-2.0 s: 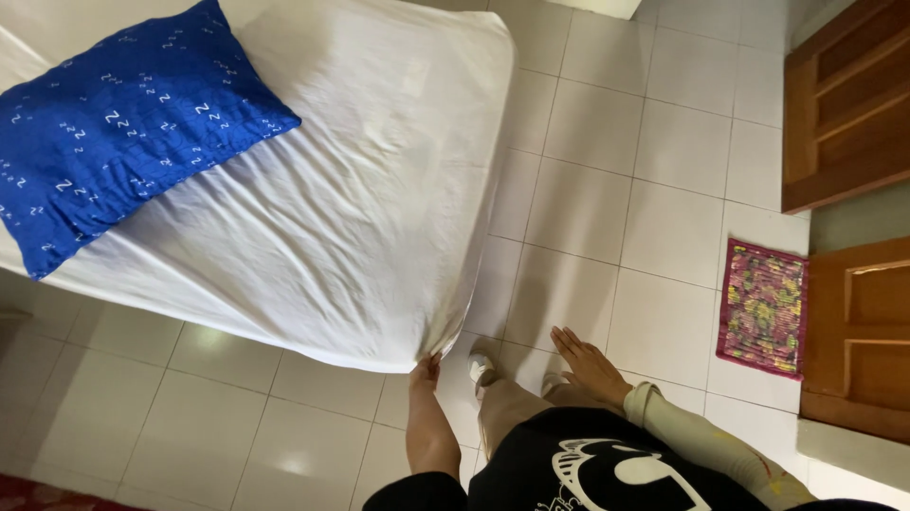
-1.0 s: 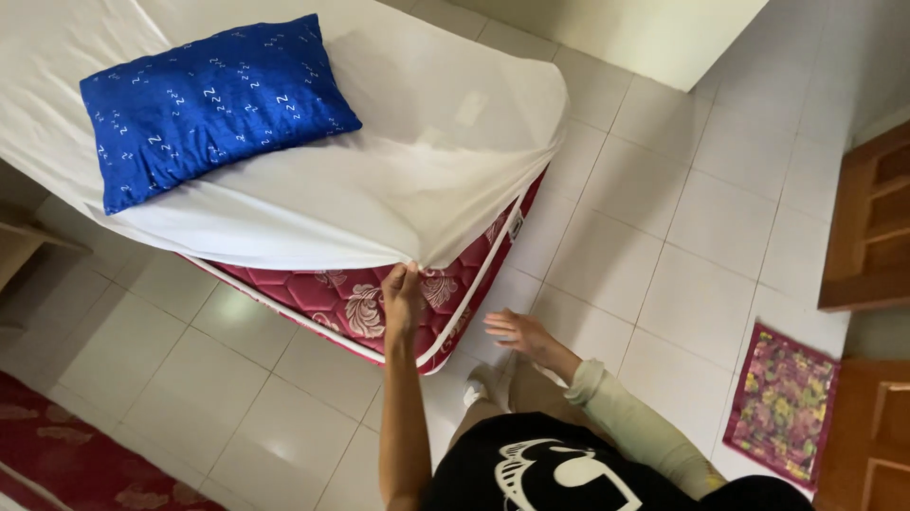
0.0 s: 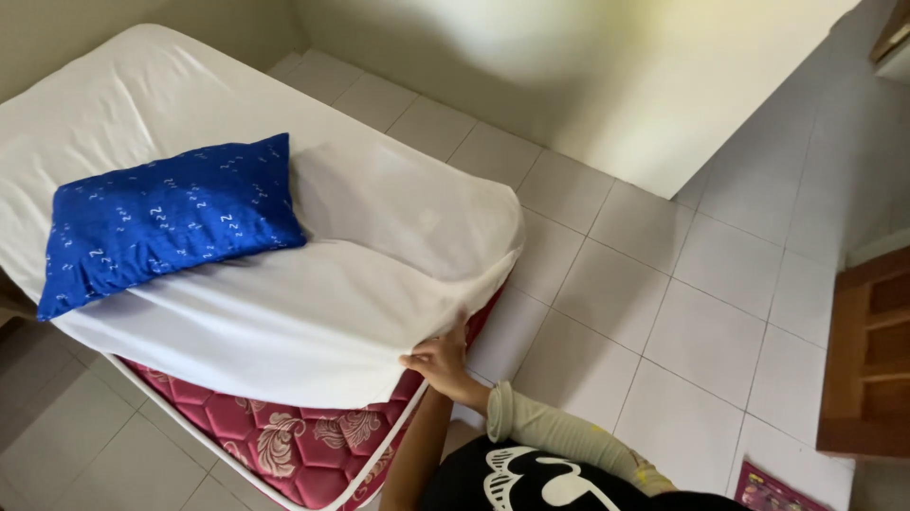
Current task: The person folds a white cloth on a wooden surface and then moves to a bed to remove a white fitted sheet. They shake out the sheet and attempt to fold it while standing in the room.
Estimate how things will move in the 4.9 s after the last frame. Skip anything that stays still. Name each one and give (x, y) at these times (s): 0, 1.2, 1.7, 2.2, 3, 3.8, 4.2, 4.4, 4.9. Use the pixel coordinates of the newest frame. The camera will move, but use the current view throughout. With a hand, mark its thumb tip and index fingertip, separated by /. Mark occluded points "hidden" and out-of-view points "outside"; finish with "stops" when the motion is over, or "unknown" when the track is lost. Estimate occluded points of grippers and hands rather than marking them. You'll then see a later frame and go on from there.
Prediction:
white fitted sheet: (327, 255) (322, 173) (307, 135) (306, 150) (312, 190) (323, 163) (302, 166) (307, 176) (302, 197)
left hand: (444, 333)/(450, 333) (394, 189)/(411, 181) (359, 150)/(374, 143) (385, 210)/(401, 210) (386, 254)/(402, 256) (406, 257)/(411, 259) (416, 299)/(416, 295) (416, 315)/(416, 309) (417, 314)/(394, 316)
right hand: (404, 355)/(410, 356) (481, 251)/(510, 216) (449, 201)/(476, 165) (412, 193)/(406, 185) (452, 209)/(419, 193) (422, 232)/(415, 242) (382, 275)/(372, 278) (376, 277)/(367, 276) (377, 273)/(380, 271)

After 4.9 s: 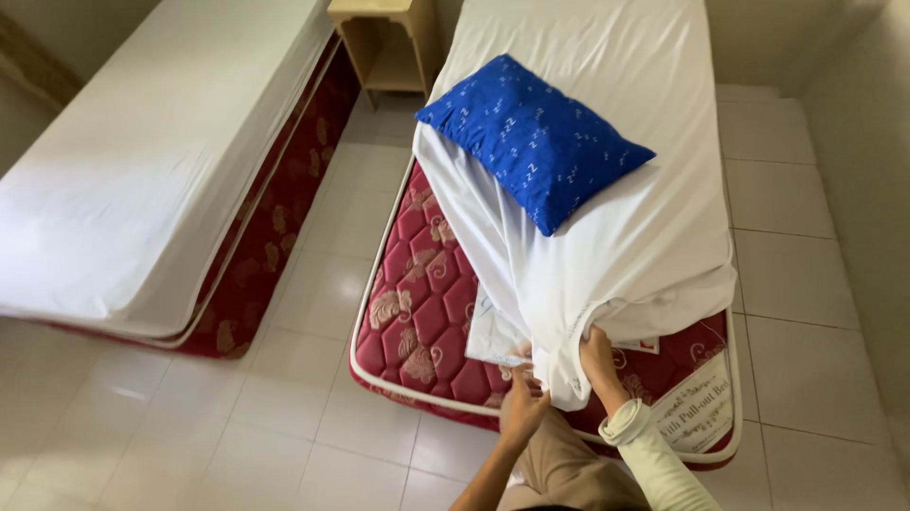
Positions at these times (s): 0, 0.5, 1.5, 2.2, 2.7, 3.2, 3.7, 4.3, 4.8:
white fitted sheet: (604, 227) (601, 224) (629, 85) (614, 61) (595, 69) (582, 59) (582, 56) (591, 24) (585, 67)
blue pillow with Z pattern: (533, 142) (533, 142) (533, 142) (533, 142) (533, 142) (533, 142) (533, 142) (522, 122) (544, 100)
left hand: (549, 391)/(536, 367) (578, 360)/(584, 354) (546, 235)/(549, 253) (559, 219)/(561, 241) (555, 227)/(559, 233) (579, 222)/(573, 230) (535, 209)/(531, 218) (529, 170)/(517, 179) (521, 92)/(521, 109)
right hand: (570, 330)/(575, 330) (575, 321)/(571, 319) (582, 232)/(572, 230) (566, 235)/(572, 233) (552, 221)/(560, 231) (594, 201)/(597, 209) (602, 203)/(609, 214) (597, 186)/(601, 193) (633, 236)/(623, 238)

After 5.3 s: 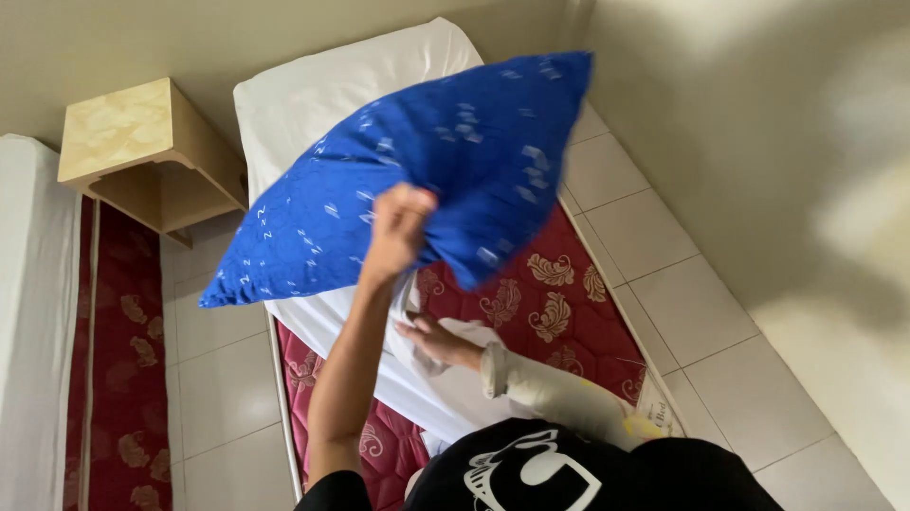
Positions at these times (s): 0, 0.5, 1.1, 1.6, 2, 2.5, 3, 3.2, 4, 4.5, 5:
white fitted sheet: (363, 312) (361, 201) (361, 197) (356, 221) (368, 227) (388, 236) (379, 217) (383, 219) (371, 211) (376, 204) (371, 211)
blue pillow with Z pattern: (412, 185) (482, 293) (483, 301) (503, 277) (589, 335) (567, 321) stops
left hand: (427, 197)/(419, 223) (560, 359)/(554, 360) (450, 370)/(448, 366) (451, 345)/(451, 342) (441, 332)/(449, 335) (515, 371)/(510, 374) (470, 338)/(466, 343) (430, 294)/(438, 314) (445, 242)/(448, 255) (448, 249)/(452, 258) (431, 277)/(432, 283)
right hand: (401, 331)/(405, 333) (440, 381)/(436, 374) (447, 415)/(435, 423) (520, 336)/(538, 301) (554, 311)/(552, 301) (512, 244)/(499, 254) (461, 266)/(455, 262) (464, 279)/(463, 276) (529, 338)/(530, 319) (508, 337)/(506, 327) (494, 322)/(495, 324)

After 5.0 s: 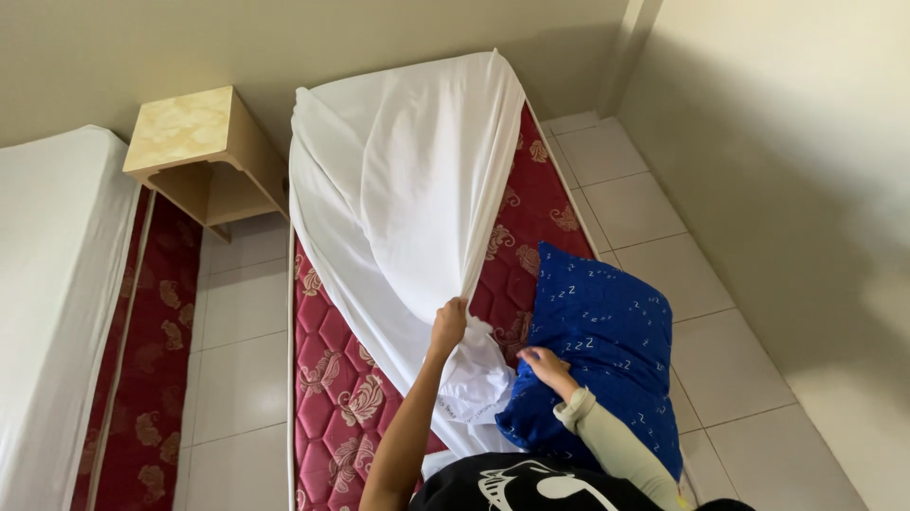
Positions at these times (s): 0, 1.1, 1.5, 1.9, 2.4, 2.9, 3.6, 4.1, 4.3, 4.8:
white fitted sheet: (412, 227) (407, 220) (406, 221) (411, 218) (405, 227) (424, 226) (421, 204) (436, 193) (443, 198) (434, 215)
left hand: (463, 299)/(463, 304) (464, 295)/(467, 299) (464, 299)/(466, 303) (472, 283)/(475, 291) (470, 291)/(472, 293) (496, 310)/(498, 309) (491, 325)/(490, 328) (507, 317)/(508, 317) (477, 337)/(473, 343) (477, 305)/(454, 293)
right hand: (520, 351)/(521, 353) (520, 352)/(522, 352) (524, 342)/(517, 351) (527, 341)/(523, 344) (550, 366)/(558, 350) (547, 360)/(554, 353) (534, 353)/(538, 343) (534, 355)/(537, 349) (531, 351)/(536, 349) (544, 293)/(552, 256)

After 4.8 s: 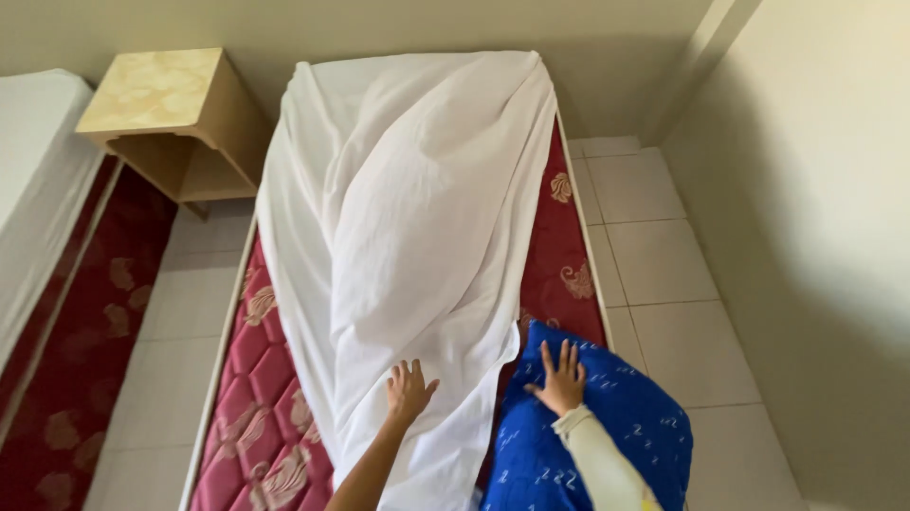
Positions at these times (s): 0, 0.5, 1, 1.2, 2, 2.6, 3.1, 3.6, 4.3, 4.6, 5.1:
white fitted sheet: (405, 255) (402, 239) (398, 236) (407, 223) (370, 333) (359, 449) outside outside outside outside outside
left hand: (436, 382)/(411, 360) (425, 355)/(409, 339) (454, 361)/(455, 364) (457, 356)/(453, 385) outside outside outside outside outside outside outside
right hand: (523, 385)/(542, 340) (507, 384)/(530, 337) (507, 383)/(528, 340) (505, 380)/(524, 334) (504, 396)/(528, 345) (506, 452)/(499, 430) outside outside outside outside outside

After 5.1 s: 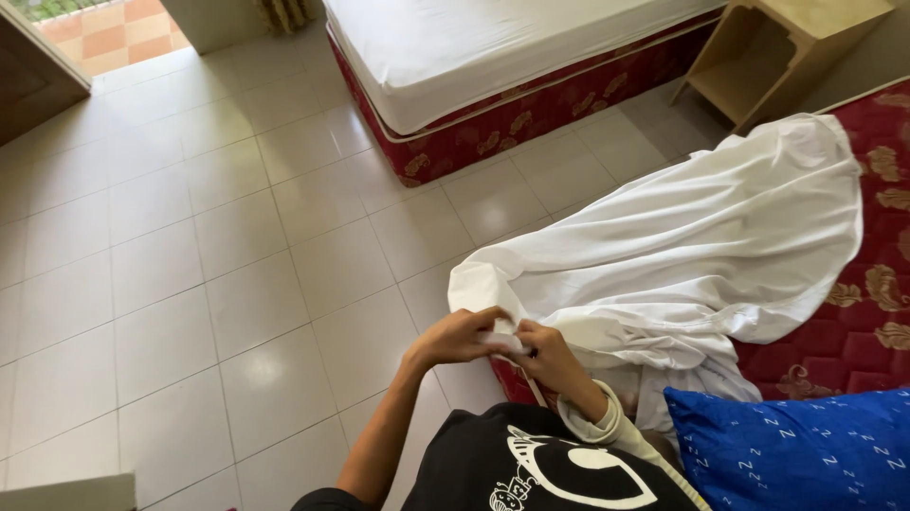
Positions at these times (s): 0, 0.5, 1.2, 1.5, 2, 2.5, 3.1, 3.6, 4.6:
white fitted sheet: (682, 263) (685, 257) (684, 259) (671, 264) (614, 275) (670, 277) (673, 269) (679, 267) (668, 247)
blue pillow with Z pattern: (803, 457) (803, 457) (803, 457) (803, 457) (803, 457) (803, 457) (803, 457) (803, 457) (833, 494)
left hand: (503, 347)/(508, 324) (470, 316)/(473, 315) (448, 343)/(457, 333) (403, 309)/(423, 298) (284, 305)/(288, 297) (549, 383)/(555, 337) (557, 370)/(568, 338) (550, 352)/(550, 343) (435, 256)/(438, 260)
right hand: (508, 354)/(511, 343) (537, 362)/(536, 342) (578, 332)/(588, 319) (574, 367)/(575, 349) (592, 369)/(595, 365) (565, 344)/(558, 351) (575, 341)/(572, 330) (547, 378)/(567, 331) (682, 433)/(706, 416)

